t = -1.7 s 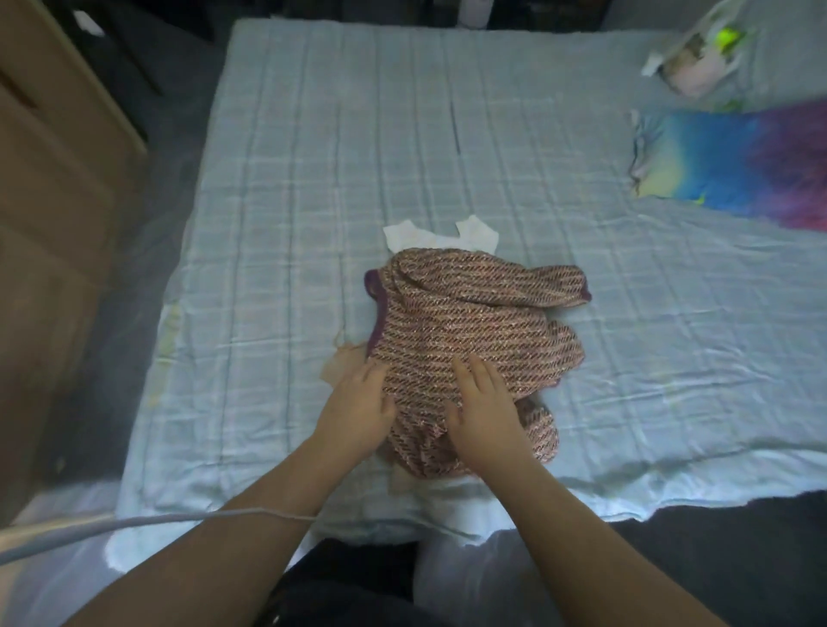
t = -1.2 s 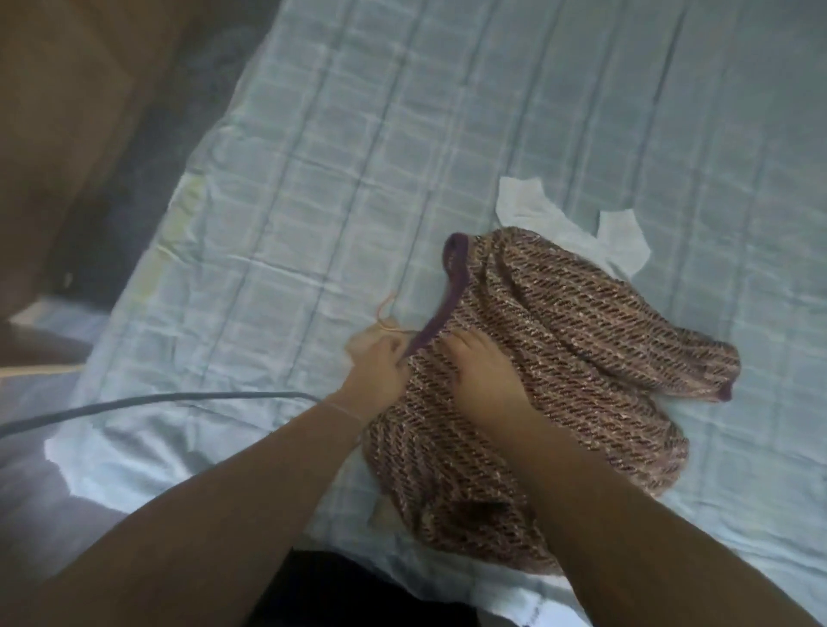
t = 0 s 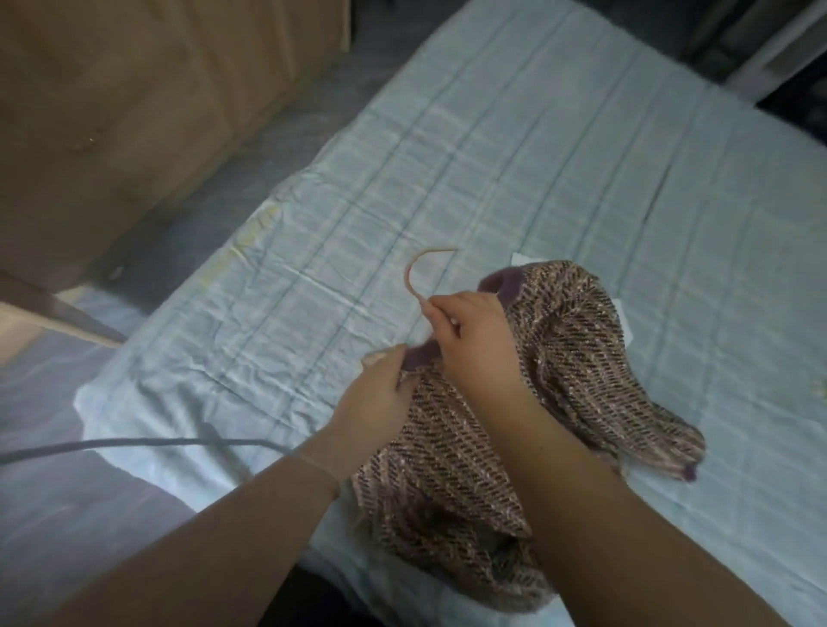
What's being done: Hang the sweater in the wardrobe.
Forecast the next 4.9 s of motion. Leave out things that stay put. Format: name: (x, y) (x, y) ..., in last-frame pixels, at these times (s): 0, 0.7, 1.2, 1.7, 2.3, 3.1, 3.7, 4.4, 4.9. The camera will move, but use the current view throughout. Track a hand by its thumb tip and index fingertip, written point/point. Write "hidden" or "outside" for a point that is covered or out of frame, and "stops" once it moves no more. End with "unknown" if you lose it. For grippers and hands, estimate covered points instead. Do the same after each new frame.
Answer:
purple tweed sweater with pink hanger: (523, 420) outside hidden hidden hidden hidden hidden hidden hidden
right hand: (430, 307)/(426, 309) outside unknown

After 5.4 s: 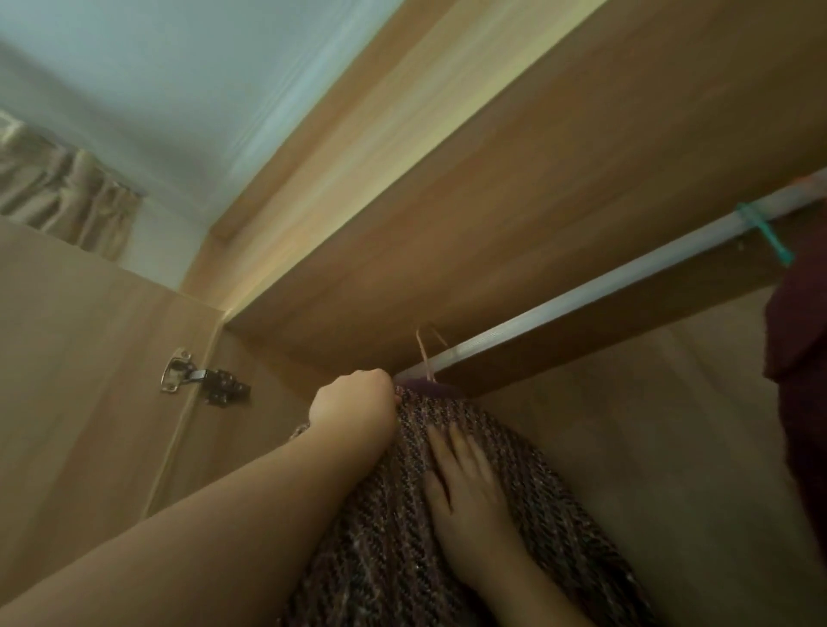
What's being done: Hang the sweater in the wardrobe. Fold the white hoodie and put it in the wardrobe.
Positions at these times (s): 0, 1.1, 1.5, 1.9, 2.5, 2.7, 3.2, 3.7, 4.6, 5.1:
purple tweed sweater with pink hanger: (420, 537) outside outside hidden hidden hidden hidden hidden hidden hidden
left hand: (389, 390)/(380, 403) outside unknown
right hand: (425, 468)/(428, 423) outside unknown

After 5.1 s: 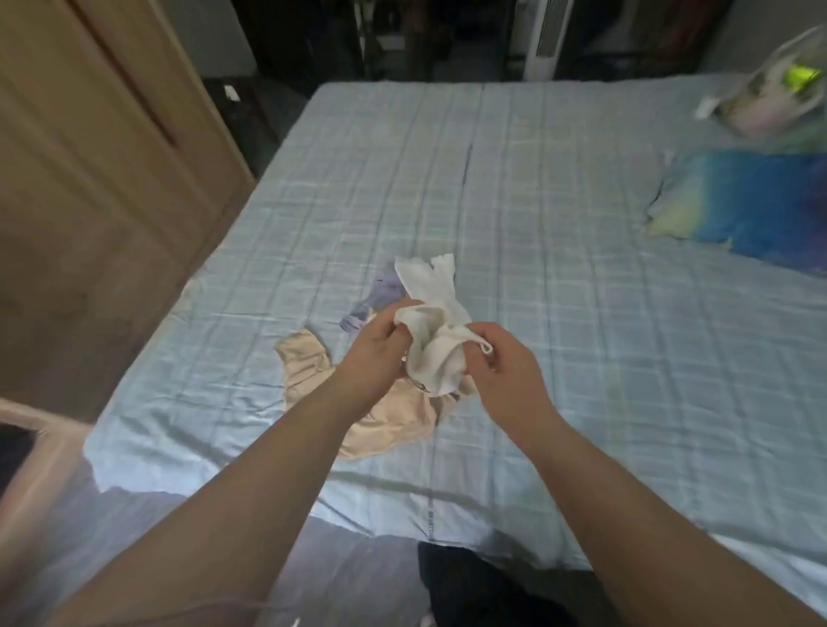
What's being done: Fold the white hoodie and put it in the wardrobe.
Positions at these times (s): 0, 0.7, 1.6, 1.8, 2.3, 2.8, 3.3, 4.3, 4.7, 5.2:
white sweatshirt with mandala print: (435, 334) (549, 393) (757, 207) (772, 226) (699, 288) (708, 345) outside (760, 389) (654, 355) (629, 365)
left hand: (419, 323)/(436, 306) (722, 179)/(738, 71) outside outside outside outside/(550, 27) outside (654, 219)/(648, 227) (581, 245)/(576, 248) (562, 278)/(556, 273)
right hand: (469, 344)/(457, 340) outside unknown

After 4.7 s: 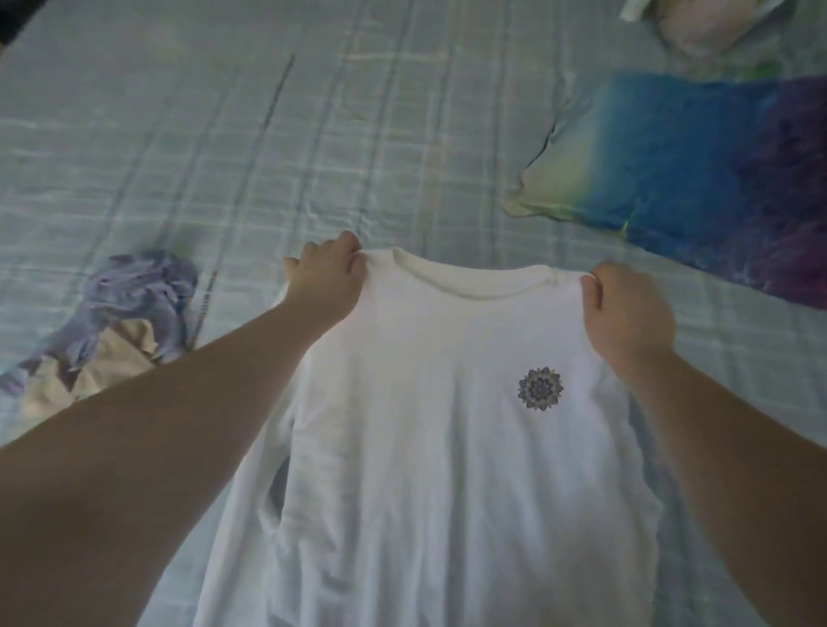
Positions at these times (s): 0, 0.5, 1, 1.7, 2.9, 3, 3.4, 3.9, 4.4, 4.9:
white sweatshirt with mandala print: (459, 452) (453, 431) (448, 487) (444, 476) (397, 502) (349, 529) (132, 586) (199, 480) (143, 500) (411, 481)
left hand: (355, 256)/(353, 259) (378, 288)/(372, 279) (383, 461)/(395, 419) outside outside outside outside outside outside (311, 421)/(344, 391)
right hand: (594, 277)/(602, 293) (541, 292)/(551, 293) (527, 487)/(529, 449) outside outside/(259, 586) outside/(216, 577) (56, 561)/(77, 513) (66, 503)/(83, 455) outside/(1, 461) (338, 397)/(339, 380)

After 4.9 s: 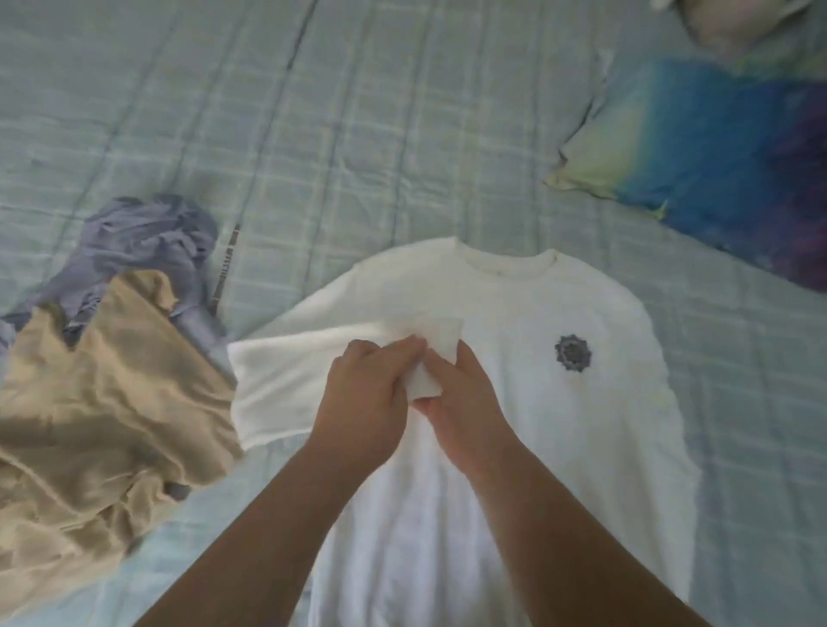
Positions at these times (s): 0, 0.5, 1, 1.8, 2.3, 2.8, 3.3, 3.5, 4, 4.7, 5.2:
white sweatshirt with mandala print: (504, 440) (536, 419) (524, 451) (592, 473) (700, 486) (729, 489) (722, 465) (690, 461) (675, 463) (667, 460) (602, 446)
left hand: (392, 378)/(425, 347) (595, 365)/(585, 329) (613, 409)/(609, 369) (821, 591)/(795, 552) outside outside outside (821, 542)/outside (826, 579)/outside outside outside
right hand: (421, 353)/(413, 337) (647, 330)/(645, 332) (691, 454)/(691, 439) outside outside outside outside outside outside outside outside

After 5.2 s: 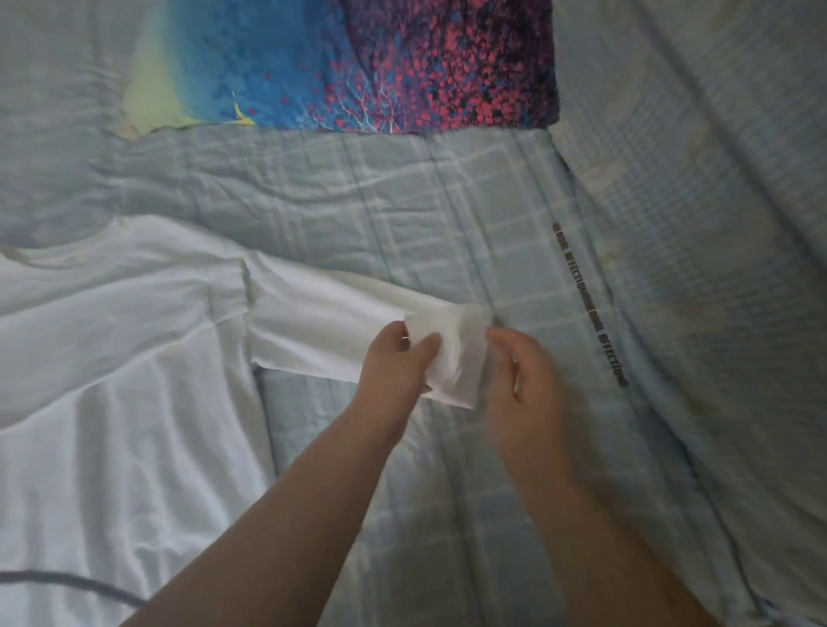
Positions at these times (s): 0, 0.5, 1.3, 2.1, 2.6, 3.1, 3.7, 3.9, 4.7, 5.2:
white sweatshirt with mandala print: (129, 414) (91, 434) (82, 414) (43, 479) (17, 520) outside outside outside (48, 383) (48, 383)
left hand: (440, 334)/(435, 332) (17, 319)/(25, 312) outside outside outside outside outside outside outside outside
right hand: (503, 353)/(488, 331) (52, 340)/(76, 283) outside (247, 615)/(274, 577) outside/(279, 624) outside (108, 383)/(90, 374) (137, 303)/(141, 293) (135, 285)/(152, 258) (144, 320)/(161, 281)

